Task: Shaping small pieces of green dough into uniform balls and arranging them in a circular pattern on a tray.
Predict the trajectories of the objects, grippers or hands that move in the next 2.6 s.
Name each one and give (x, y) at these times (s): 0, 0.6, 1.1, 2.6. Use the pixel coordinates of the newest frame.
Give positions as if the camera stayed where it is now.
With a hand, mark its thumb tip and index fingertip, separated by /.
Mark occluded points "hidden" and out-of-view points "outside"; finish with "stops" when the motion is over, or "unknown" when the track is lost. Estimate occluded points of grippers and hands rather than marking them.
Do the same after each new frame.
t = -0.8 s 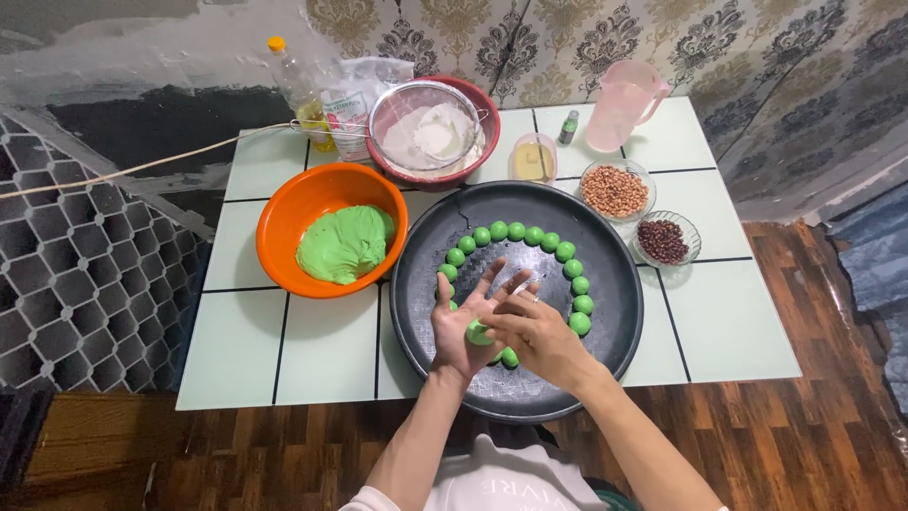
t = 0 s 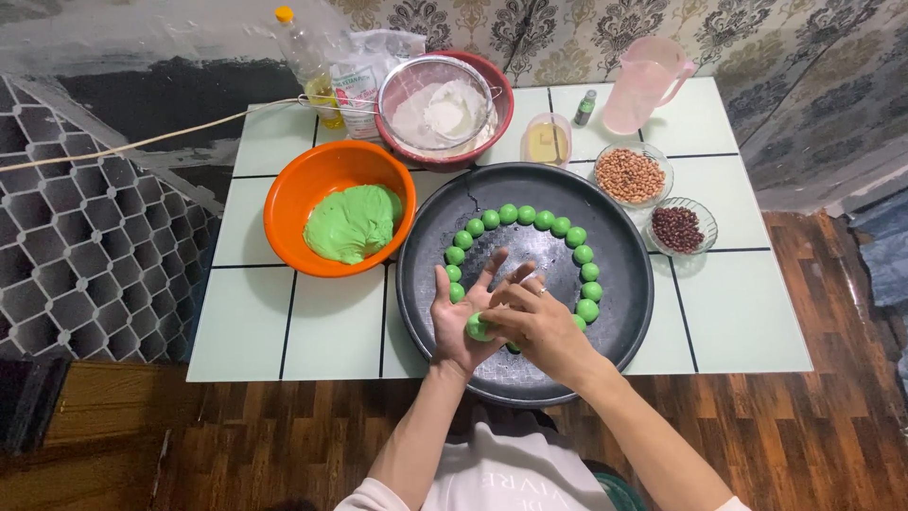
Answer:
small green dough ball: (480, 326) (493, 332) (511, 330) (512, 324)
left hand: (432, 266)/(502, 250) (446, 270)/(517, 258) (462, 268)/(533, 257) (472, 260)/(537, 246)
right hand: (497, 325)/(480, 316) (512, 328)/(494, 323) (525, 329)/(516, 317) (530, 321)/(516, 312)

